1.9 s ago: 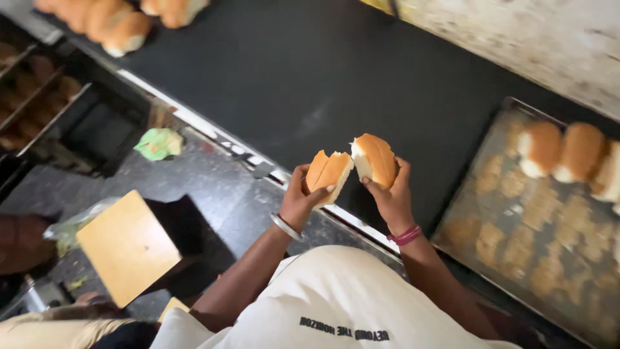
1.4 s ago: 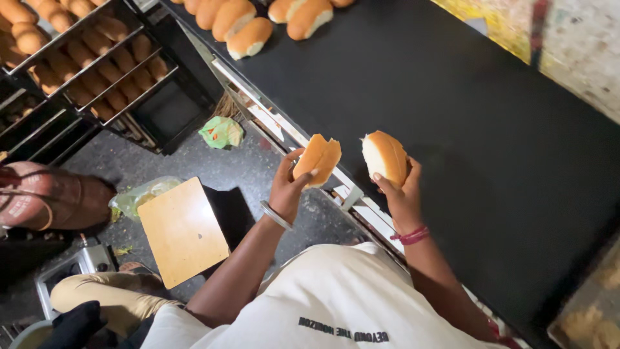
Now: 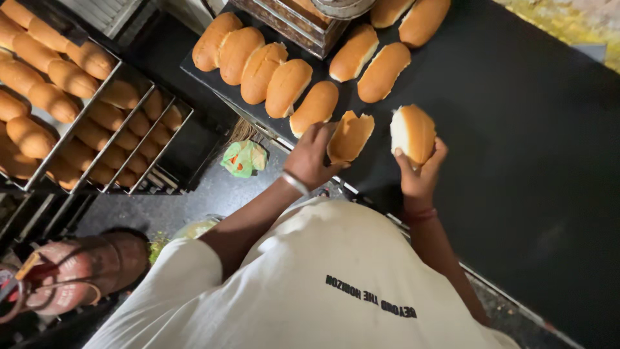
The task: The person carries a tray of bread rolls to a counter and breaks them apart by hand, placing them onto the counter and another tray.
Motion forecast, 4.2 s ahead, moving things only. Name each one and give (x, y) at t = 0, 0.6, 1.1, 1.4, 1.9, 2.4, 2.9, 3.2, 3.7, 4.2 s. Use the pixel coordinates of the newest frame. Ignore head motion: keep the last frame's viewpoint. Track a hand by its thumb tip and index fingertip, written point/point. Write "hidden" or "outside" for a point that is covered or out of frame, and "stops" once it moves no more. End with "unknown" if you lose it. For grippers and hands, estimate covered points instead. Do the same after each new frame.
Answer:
torn bread roll with notched end: (350, 138) (352, 134) (363, 132) (350, 132) (348, 135) (364, 130) (434, 127) (451, 141) (452, 148) (503, 158)
bread roll with ragged side: (413, 134) (400, 136) (404, 139) (404, 140) (427, 140) (440, 152) (491, 168) (500, 166) (514, 169) (526, 183)
left hand: (345, 164)/(336, 121) (351, 155)/(335, 121) (357, 154)/(343, 121) (346, 155)/(334, 114) (331, 123)/(321, 107) (361, 156)/(360, 113) (412, 149)/(415, 106) (430, 167)/(434, 129) (427, 173)/(436, 144) (467, 167)/(477, 169)
right hand: (398, 151)/(428, 133) (385, 152)/(419, 139) (388, 153)/(420, 141) (390, 154)/(422, 142) (417, 156)/(438, 146) (426, 169)/(445, 157) (462, 181)/(486, 170) (464, 178)/(489, 168) (471, 179)/(500, 169) (490, 185)/(512, 178)

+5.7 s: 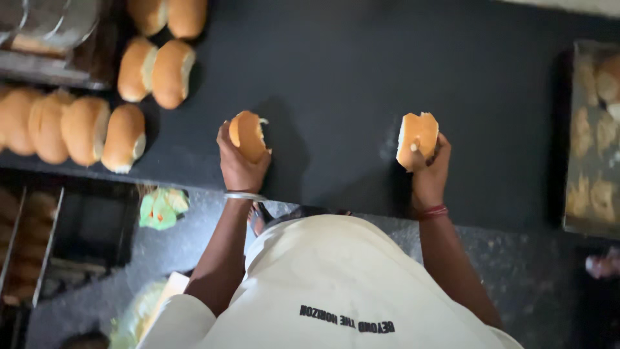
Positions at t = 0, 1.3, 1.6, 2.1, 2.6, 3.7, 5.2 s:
torn bread roll with notched end: (418, 140) (433, 162) (360, 155) stops
bread roll with ragged side: (248, 136) (218, 133) (201, 147) (163, 146) stops
plump golden bread roll: hidden hidden hidden outside outside outside (289, 194)
slim golden bread roll: hidden hidden hidden outside outside outside (351, 136)
left hand: (268, 150)/(223, 121) (191, 158)/(151, 130) (235, 165)/(209, 140) (410, 188)/(407, 157) (475, 209)/(477, 163) (526, 162)/(517, 132) (306, 203)/(290, 178)
right hand: (413, 149)/(430, 135) (376, 186)/(424, 187) (379, 182)/(428, 175) (474, 193)/(520, 181) (565, 202)/outside outside (365, 137)/(368, 118)

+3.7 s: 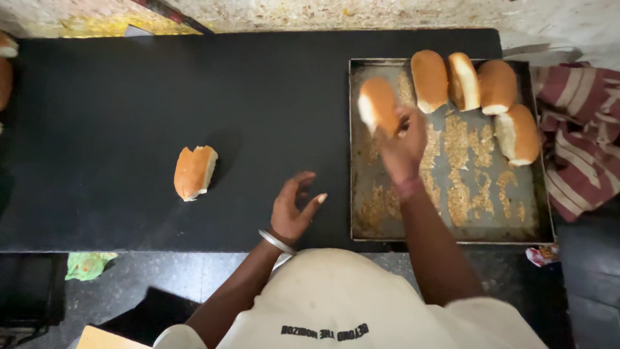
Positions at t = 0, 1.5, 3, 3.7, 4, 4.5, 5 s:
plump golden bread roll: (379, 107) (93, 280) outside (1, 254) (17, 224) (36, 148) (80, 84)
slim golden bread roll: (429, 80) (135, 213) (37, 231) (52, 221) (66, 207) (87, 183) (80, 190)
left hand: (323, 199)/(311, 174) (123, 288)/(110, 262) outside outside outside (34, 168)/outside (54, 92)/(46, 65)
right hand: (375, 125)/(393, 111) (154, 212)/(166, 189) (30, 237)/(55, 216) (31, 230)/(63, 213) (41, 217)/(72, 200) (60, 196)/(83, 174) (47, 206)/(73, 182)

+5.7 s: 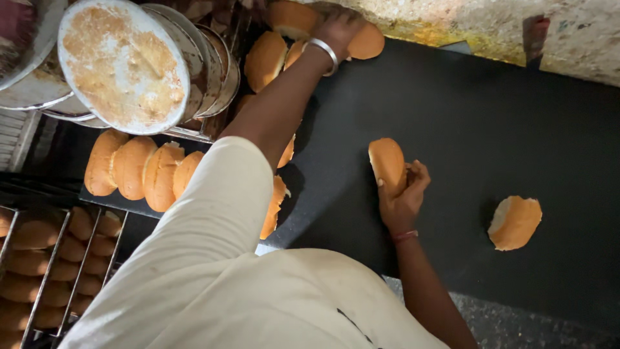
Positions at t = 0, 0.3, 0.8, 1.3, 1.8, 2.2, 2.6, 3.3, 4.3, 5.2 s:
torn bread roll with notched end: (514, 223) (514, 223) (514, 223) (514, 223) (514, 223) (514, 223) (514, 223) (580, 282) (604, 312) (610, 243)
slim golden bread roll: (387, 166) (388, 162) (347, 74) (337, 68) (338, 65) (335, 107) stops
left hand: (350, 53)/(365, 17) (373, 149)/(379, 135) (326, 198)/(331, 194) (323, 197)/(327, 193) (335, 211)/(336, 207) (378, 211)/(379, 209) (492, 274)/(492, 270) (582, 305)/(614, 266) outside (608, 262)/(612, 225)
right hand: (382, 178)/(416, 161) (381, 174)/(412, 160) (333, 81)/(358, 78) (326, 89)/(346, 74) (323, 86)/(349, 73) (439, 199)/(456, 193) (576, 274)/(591, 276) (619, 310)/outside outside unknown

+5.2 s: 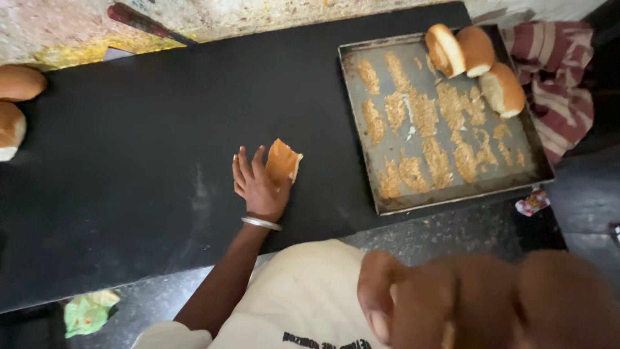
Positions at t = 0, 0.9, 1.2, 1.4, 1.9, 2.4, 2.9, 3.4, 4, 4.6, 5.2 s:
torn bread roll with notched end: (283, 163) (284, 146) (283, 143) (302, 135) stops
golden bread roll with creased top: (445, 50) (445, 50) (445, 50) (435, 45) (283, 131) (134, 263) (103, 286) (48, 234) (24, 187) (8, 182) (8, 182)
left hand: (287, 178)/(261, 149) (295, 165)/(274, 135) (300, 162)/(273, 136) (298, 167)/(268, 145) (271, 185)/(263, 172) (182, 257)/(166, 240) (133, 285)/(122, 266) (57, 278)/(54, 269) (10, 266)/(16, 251) (8, 266)/(12, 254) (99, 234)/(105, 223)
right hand: outside (403, 150)/(403, 140) (422, 118)/(428, 105) (430, 70)/(445, 50) (303, 144)/(297, 122) (188, 251)/(172, 238) (135, 273)/(122, 239) (72, 223)/(80, 201) (34, 181)/(48, 162) (14, 182)/(26, 170) (146, 225)/(146, 218)

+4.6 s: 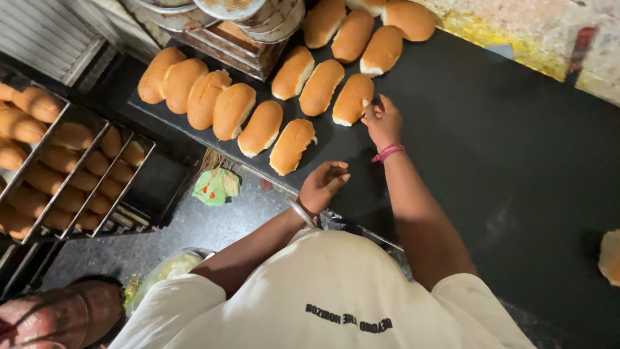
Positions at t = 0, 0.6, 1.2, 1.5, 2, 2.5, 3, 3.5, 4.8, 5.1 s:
golden bread roll with white end: outside outside outside outside outside outside outside outside (486, 240) (438, 217)
golden bread roll with white side: outside outside outside outside outside outside outside outside (417, 257) (372, 224)
left hand: (346, 179)/(346, 167) (430, 202)/(430, 192) (608, 315)/(606, 298) outside outside outside outside outside (410, 260)/(394, 240) (368, 233)/(351, 212)
right hand: (366, 103)/(372, 96) (472, 223)/(472, 214) outside outside outside outside outside outside (495, 247)/(484, 224) (445, 223)/(435, 202)

